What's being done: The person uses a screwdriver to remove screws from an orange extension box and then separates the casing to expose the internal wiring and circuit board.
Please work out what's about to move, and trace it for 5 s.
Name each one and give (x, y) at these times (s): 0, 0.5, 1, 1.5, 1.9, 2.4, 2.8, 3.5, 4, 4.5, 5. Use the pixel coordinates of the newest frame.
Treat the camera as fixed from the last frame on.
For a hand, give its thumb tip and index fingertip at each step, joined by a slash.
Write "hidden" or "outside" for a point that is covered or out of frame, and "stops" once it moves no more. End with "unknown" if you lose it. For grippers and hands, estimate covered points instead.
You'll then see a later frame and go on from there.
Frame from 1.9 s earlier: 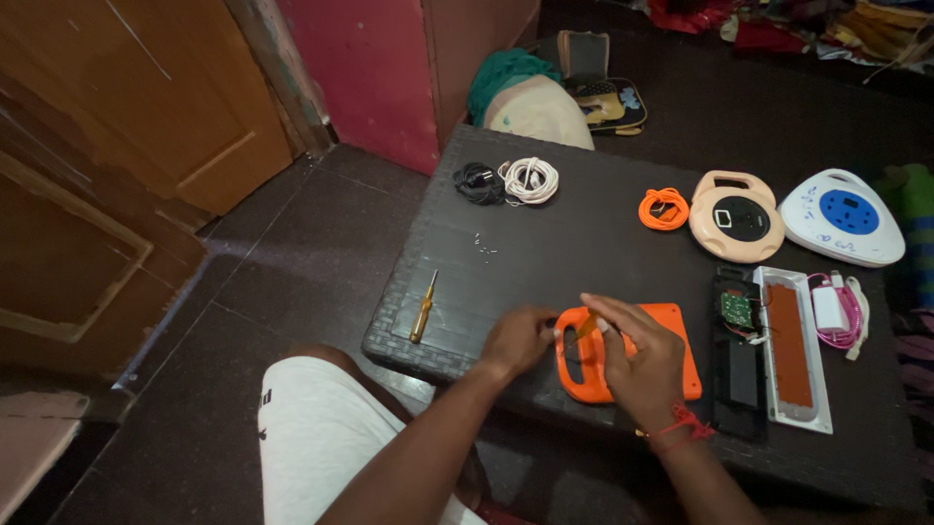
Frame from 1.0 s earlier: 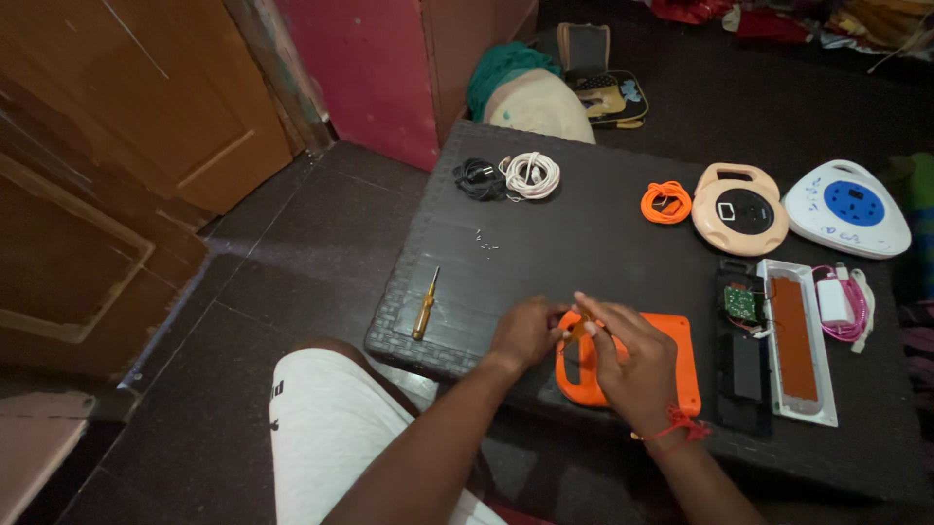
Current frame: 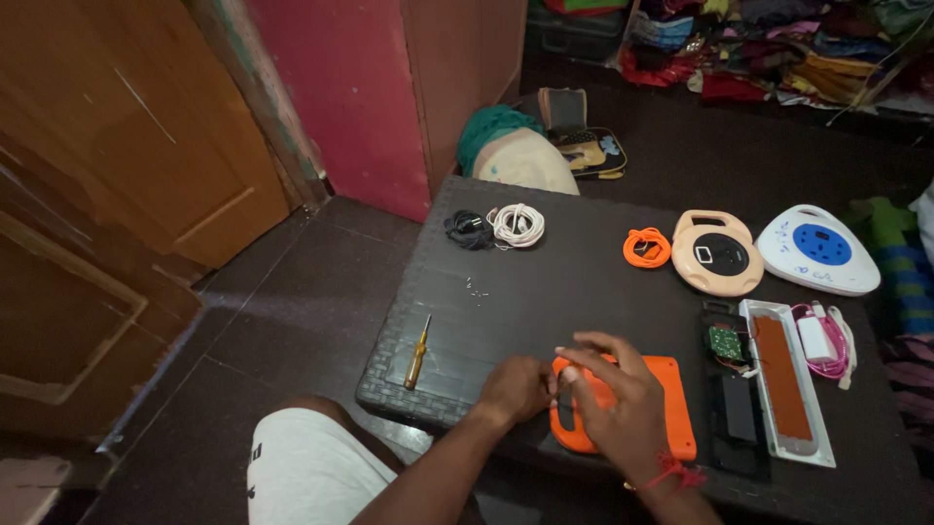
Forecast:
long yellow screwdriver: (566, 379) (565, 376) (571, 368) (570, 368) (576, 369) (613, 366) (600, 364) (605, 355) (593, 372) (594, 372) (693, 389)
left hand: (557, 397)/(548, 392) (556, 391)/(552, 395) (553, 388)/(551, 388) (548, 386)/(552, 392) (550, 387)/(552, 394) (547, 386)/(549, 393) (545, 383)/(541, 383) (478, 315)/(481, 315) (472, 304)/(470, 301) (469, 307)/(469, 303) (511, 335)/(515, 308)
right hand: (572, 373)/(563, 347) (576, 367)/(568, 342) (589, 358)/(577, 333) (588, 359)/(573, 331) (587, 360)/(634, 296) (625, 342)/(678, 278) (606, 348)/(615, 319) (640, 354)/(643, 352) (628, 359)/(629, 358) (642, 362)/(637, 359) (761, 373)/(750, 370)

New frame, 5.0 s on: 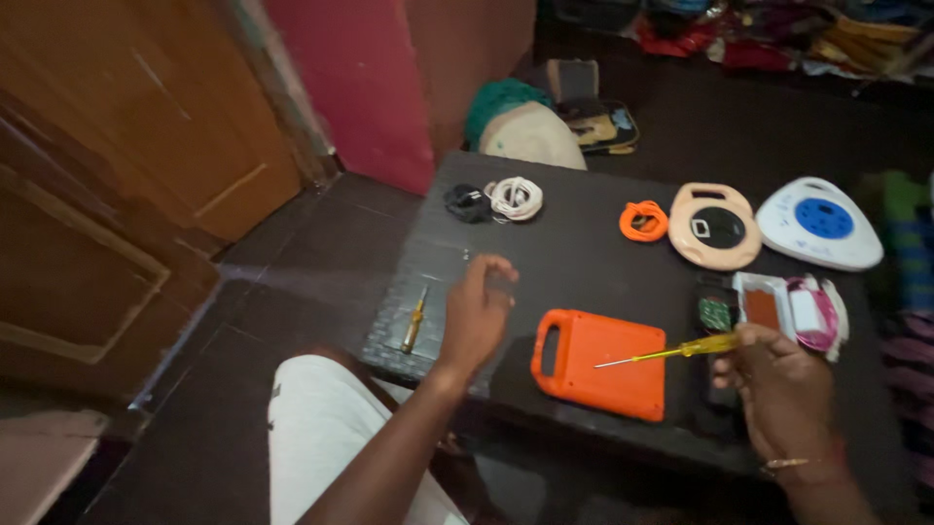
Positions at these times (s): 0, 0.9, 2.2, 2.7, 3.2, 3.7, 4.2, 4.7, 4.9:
orange extension box: (601, 363) (589, 366) (592, 380) (590, 380) (606, 394) (602, 394) (590, 395) stops
long yellow screwdriver: (677, 351) (712, 367) (686, 387) (687, 388) (688, 393) (689, 391) (692, 389) (689, 388) (686, 396)
left hand: (497, 294)/(503, 269) (590, 408)/(584, 307) (581, 403)/(590, 316) (583, 405)/(588, 320) (562, 363)/(561, 340) (560, 358)/(564, 340) (545, 361)/(553, 345) (584, 351)/(572, 316) (604, 392)/(590, 329)
right hand: (744, 336)/(735, 334) (758, 338)/(760, 347) (698, 335)/(688, 340) (699, 335)/(687, 340) (705, 336)/(693, 343) (705, 335)/(694, 343) (712, 333)/(701, 338) (709, 331)/(698, 338) (706, 338)/(696, 341)

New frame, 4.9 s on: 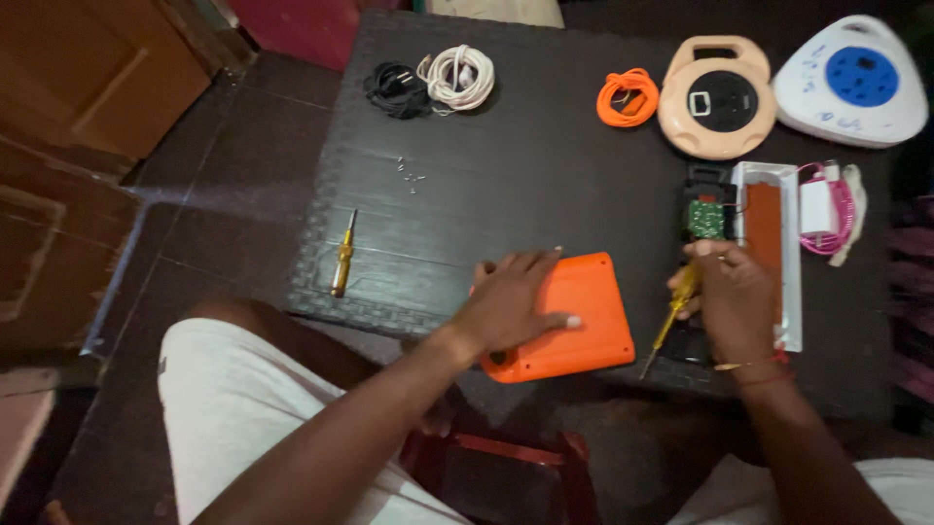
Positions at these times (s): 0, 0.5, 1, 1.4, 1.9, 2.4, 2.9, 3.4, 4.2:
orange extension box: (555, 318) (547, 318) (541, 315) (537, 328) (532, 330) stops
long yellow screwdriver: (670, 319) (667, 317) (669, 306) (693, 273) (666, 265) (665, 284) (655, 286) (643, 280) (622, 269)
left hand: (572, 325)/(557, 248) (560, 342)/(569, 254) (552, 337)/(564, 256) (576, 318)/(543, 263) (573, 336)/(560, 264) (575, 345)/(569, 269) (571, 343)/(566, 271) (573, 336)/(556, 272) (576, 332)/(558, 276)
right hand: (701, 249)/(688, 253) (696, 248)/(682, 253) (703, 243)/(691, 248) (740, 237)/(734, 236) (684, 250)/(688, 242) (675, 273)/(683, 261) (650, 277)/(650, 268) (618, 271)/(626, 231) (636, 256)/(617, 232)

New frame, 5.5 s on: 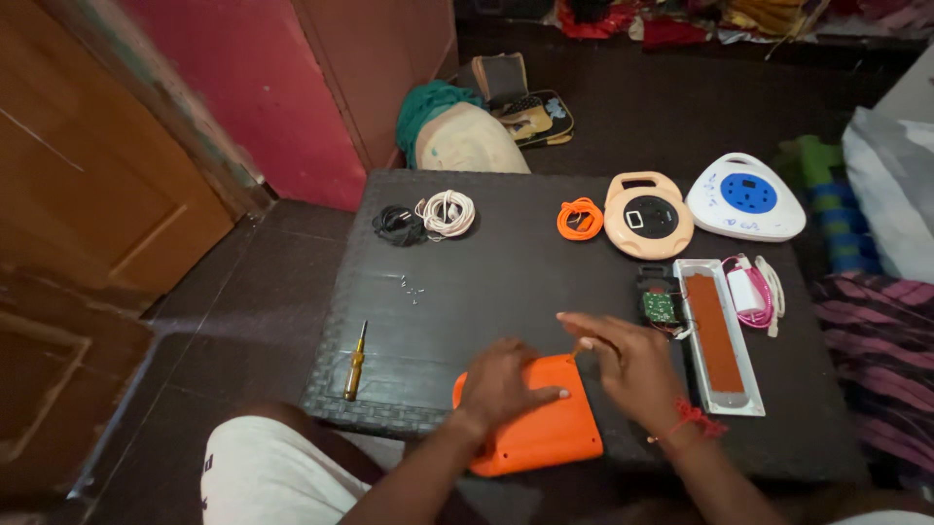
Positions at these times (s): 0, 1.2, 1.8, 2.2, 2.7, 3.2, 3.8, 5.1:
orange extension box: (528, 416) (522, 409) (516, 401) (516, 401) (513, 402) (513, 402) (509, 399) (505, 398)
left hand: (562, 396)/(538, 356) (553, 381)/(532, 354) (546, 368)/(536, 353) (545, 365)/(536, 350) (557, 376)/(537, 349) stops
right hand: (588, 337)/(564, 311) (574, 332)/(576, 301) (568, 330)/(564, 303) (578, 334)/(562, 310) (571, 339)/(561, 313) (590, 332)/(570, 315) (591, 328)/(571, 313) (561, 343)/(578, 314)

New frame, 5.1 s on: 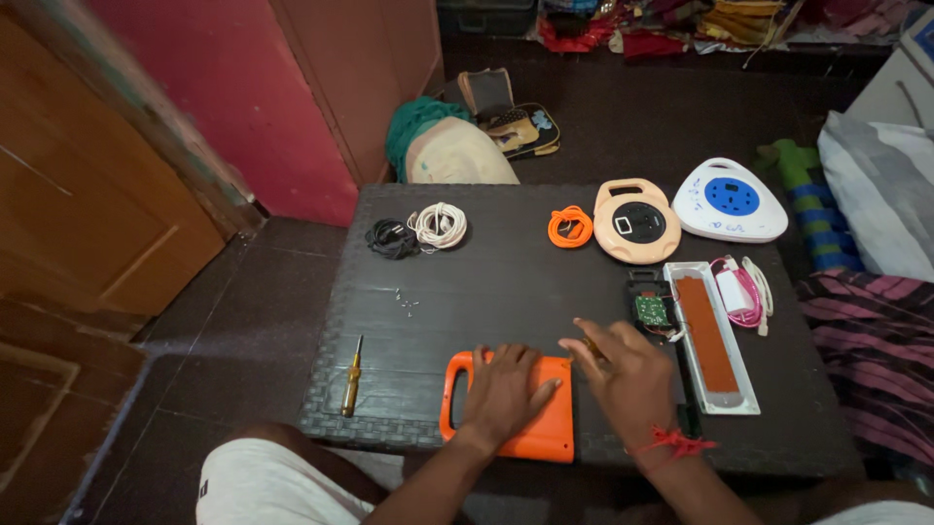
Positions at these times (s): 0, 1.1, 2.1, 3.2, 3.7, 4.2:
orange extension box: (508, 407) (508, 411) (511, 397) (575, 389) (567, 386) (563, 386)
long yellow screwdriver: (587, 347) (580, 367) hidden (592, 384) stops
left hand: (558, 384)/(539, 354) (558, 388)/(541, 360) (500, 339)/(482, 341) (537, 356)/(542, 355) (533, 370)/(537, 363) (532, 348)/(526, 344)
right hand: (563, 350)/(579, 321) (587, 358)/(554, 338) (533, 419)/(554, 368) (548, 396)/(588, 342) (545, 388)/(568, 334) (546, 389)/(563, 337)

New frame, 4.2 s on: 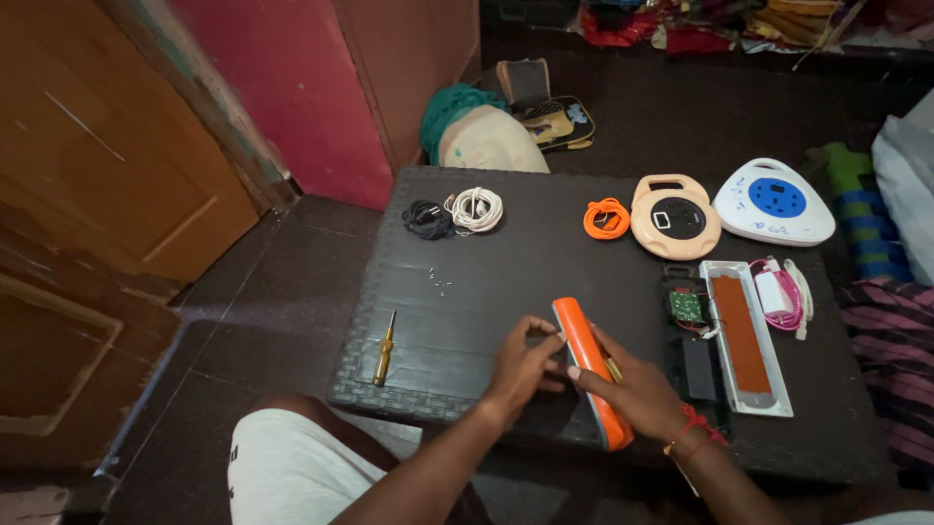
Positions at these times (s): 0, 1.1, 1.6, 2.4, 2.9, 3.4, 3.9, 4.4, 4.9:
orange extension box: (591, 373) (588, 369) (587, 365) (584, 366) (581, 366) (578, 386) (586, 379) (581, 379) (568, 395)
long yellow screwdriver: (617, 373) (616, 372) (619, 369) (613, 367) (631, 405) (649, 442) (644, 418) (639, 406) (648, 362)
left hand: (562, 334)/(556, 330) (561, 335)/(553, 328) (557, 328)/(558, 333) (553, 328)/(569, 349) (544, 333)/(558, 353) (555, 373)/(528, 346) (554, 374)/(528, 352) (543, 402)/(524, 355) (543, 420)/(499, 369)
right hand: (575, 375)/(592, 326) (572, 372)/(590, 323) (576, 362)/(586, 321) (573, 364)/(585, 321) (558, 376)/(595, 320) (617, 360)/(633, 317) (625, 377)/(628, 339) (630, 369)/(630, 333) (648, 334)/(649, 310)

